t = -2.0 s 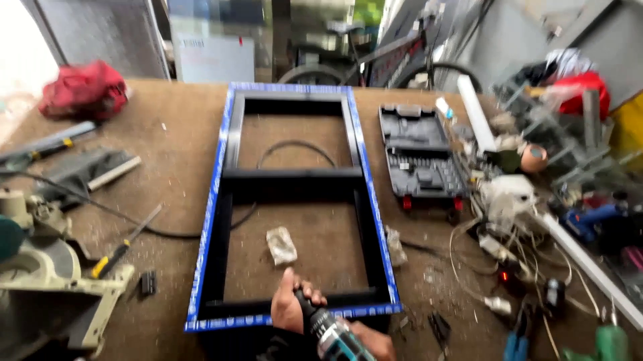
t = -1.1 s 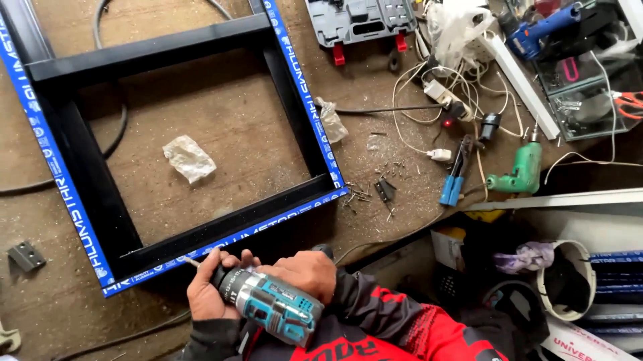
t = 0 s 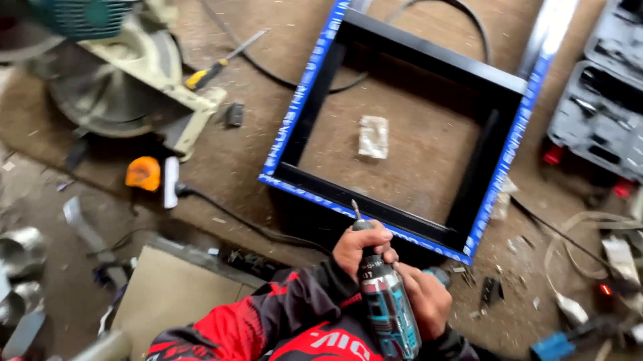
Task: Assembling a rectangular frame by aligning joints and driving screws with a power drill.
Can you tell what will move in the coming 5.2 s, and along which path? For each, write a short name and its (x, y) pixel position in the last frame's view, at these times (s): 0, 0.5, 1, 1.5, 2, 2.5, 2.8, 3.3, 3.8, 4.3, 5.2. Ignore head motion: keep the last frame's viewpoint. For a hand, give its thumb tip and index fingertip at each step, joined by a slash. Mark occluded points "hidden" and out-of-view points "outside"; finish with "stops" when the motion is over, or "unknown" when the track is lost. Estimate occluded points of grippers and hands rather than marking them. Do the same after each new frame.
teal cordless drill: (387, 306) (381, 256) (385, 260) (408, 300) (411, 305) (514, 304) (551, 298) (573, 295) (573, 295) (573, 295) (548, 291)
small metal screw: hidden hidden hidden hidden hidden hidden hidden hidden hidden (480, 283) (496, 254)
left hand: (388, 234)/(373, 245) (389, 210)/(390, 220) (386, 212)/(383, 220) (383, 210)/(386, 226) (387, 221)/(377, 230) (377, 245)/(391, 205) (356, 227)/(385, 199) (347, 228)/(379, 199) (422, 259)/(439, 227) (470, 286)/(468, 281) (468, 257)/(465, 261)

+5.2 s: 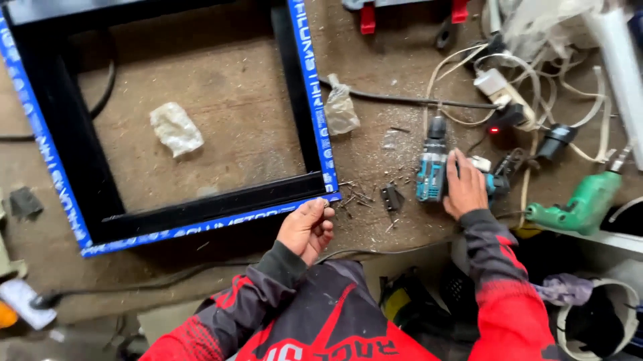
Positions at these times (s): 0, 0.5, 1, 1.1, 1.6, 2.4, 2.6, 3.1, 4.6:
teal cordless drill: (435, 170) (435, 257) (421, 257) (420, 251) (427, 259) (430, 265) (431, 258) (486, 296) (190, 307)
black metal hinge: (392, 198) (392, 198) (392, 198) (392, 198) (392, 198) (392, 198) hidden hidden (124, 230)
small metal screw: (333, 189) (326, 170) (329, 172) (329, 172) (326, 187) (345, 196) (372, 201) hidden hidden
left hand: (322, 203)/(327, 204) (316, 173)/(321, 168) (323, 174)/(329, 171) (324, 174)/(329, 173) (323, 182)/(327, 178) (341, 193)/(344, 190) (371, 204)/(372, 198) (399, 204)/(405, 199) (119, 232)/(112, 215)
right hand: (451, 197)/(447, 154) (394, 261)/(404, 238) (383, 264)/(380, 248) (384, 263)/(382, 244) (395, 271)/(389, 254) (396, 277)/(387, 262) (410, 280)/(395, 254) (474, 307)/(467, 280) (195, 333)/(187, 305)

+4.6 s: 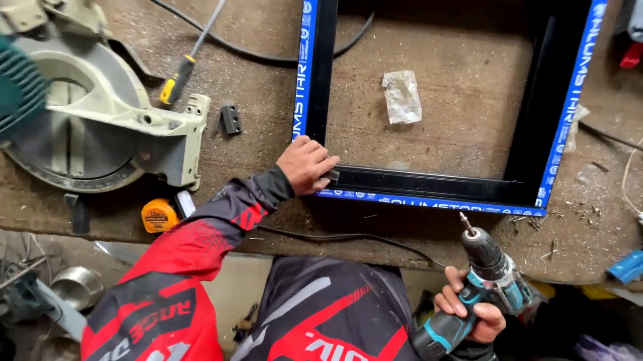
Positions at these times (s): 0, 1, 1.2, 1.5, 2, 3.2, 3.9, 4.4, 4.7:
teal cordless drill: (492, 281) (457, 103) (457, 96) (462, 100) (459, 95) stops
black metal hinge: (330, 175) (335, 164) (328, 164) stops
left hand: (329, 176)/(338, 157) (329, 165)/(331, 145) (314, 151)/(313, 135) (284, 173)/(281, 161) (280, 178)/(275, 163) (280, 174)/(276, 161) (282, 175)/(277, 163) (279, 176)/(274, 163) (302, 166)/(290, 144)
right hand: (479, 307)/(463, 276) (458, 133)/(433, 122) (456, 117)/(437, 114) (454, 119)/(458, 126) (343, 175)/(336, 148) (336, 164)/(333, 150) (339, 168)/(342, 159) stops

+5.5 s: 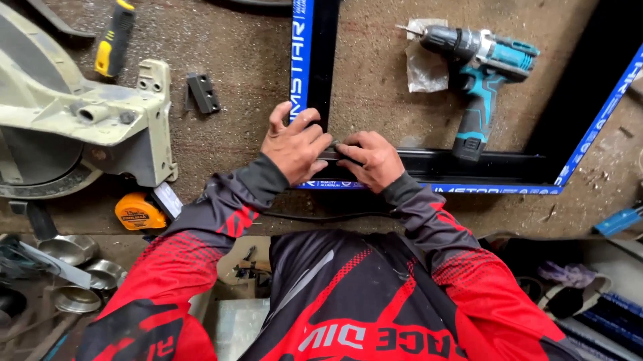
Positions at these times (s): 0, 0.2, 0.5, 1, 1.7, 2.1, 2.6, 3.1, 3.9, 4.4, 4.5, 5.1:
left hand: (324, 161)/(326, 140) (328, 161)/(325, 141) (329, 158)/(325, 146) (330, 154)/(327, 148) (331, 158)/(330, 149) (327, 154)/(329, 144) (318, 151)/(333, 113) (242, 150)/(232, 135) (244, 147)/(235, 136) (253, 150)/(237, 135) (254, 151)/(237, 135) (243, 132)/(240, 132)
right hand: (337, 160)/(339, 148) (336, 159)/(338, 148) (336, 158)/(340, 145) (335, 158)/(338, 141) (379, 152)/(381, 138) (334, 160)/(337, 142) (333, 160)/(331, 147) (337, 160)/(335, 148) (339, 165)/(335, 154) (342, 168)/(339, 158) (348, 167)/(345, 157) (343, 163)/(341, 152)

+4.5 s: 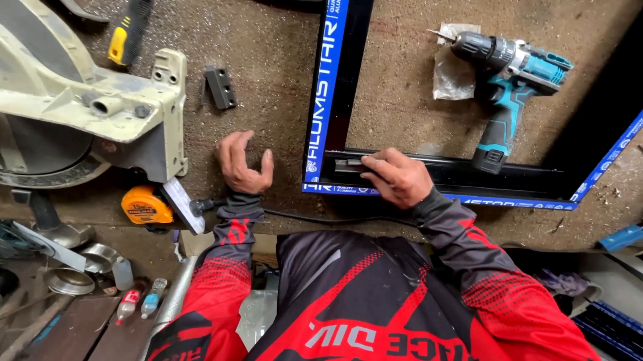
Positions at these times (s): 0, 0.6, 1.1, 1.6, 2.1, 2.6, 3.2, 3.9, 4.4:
black metal hinge: (349, 164) (345, 159) (338, 155) (337, 155) (337, 155) (337, 155) (337, 155) (351, 159) (352, 157)
left hand: (268, 149)/(252, 131) (259, 130)/(255, 129) (262, 127)/(256, 129) (264, 127)/(257, 130) (264, 127)/(257, 130) (264, 127)/(257, 130) (302, 153)/(295, 144) (346, 150)/(342, 157) (351, 153)/(355, 153)
right hand: (365, 172)/(363, 161) (361, 168)/(359, 156) (354, 164)/(351, 152) (353, 163)/(351, 153) (353, 163)/(351, 152) (353, 163)/(351, 153) (353, 163)/(351, 153) (354, 162)/(352, 150) (363, 168)/(368, 147)

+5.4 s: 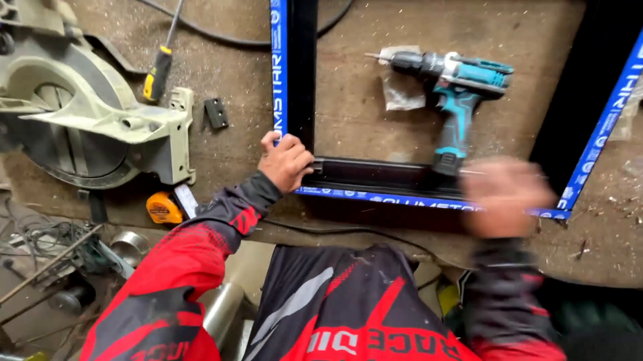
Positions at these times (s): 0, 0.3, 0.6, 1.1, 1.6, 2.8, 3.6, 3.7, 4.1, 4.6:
black metal hinge: (316, 165) (319, 167) (321, 165) (321, 163) (320, 164) hidden (243, 189) stops
black metal hinge: (216, 113) (216, 113) (216, 113) (216, 113) (216, 113) (216, 113) (476, 201) (517, 190) (521, 181) (532, 175)
left hand: (312, 167)/(307, 163) (315, 167)/(306, 161) (315, 165)/(305, 159) (314, 166)/(306, 158) (314, 167)/(307, 158) (228, 153)/(224, 146) (456, 204)/(463, 180) (495, 198)/(512, 175) (502, 187)/(521, 158) (514, 186)/(510, 172)
right hand: (545, 176)/(531, 189) (330, 170)/(333, 168) (328, 167)/(333, 165) (326, 172)/(331, 168) (434, 190)/(435, 184) (458, 280)/(462, 273) (619, 254)/(604, 249) outside/(641, 240) outside outside

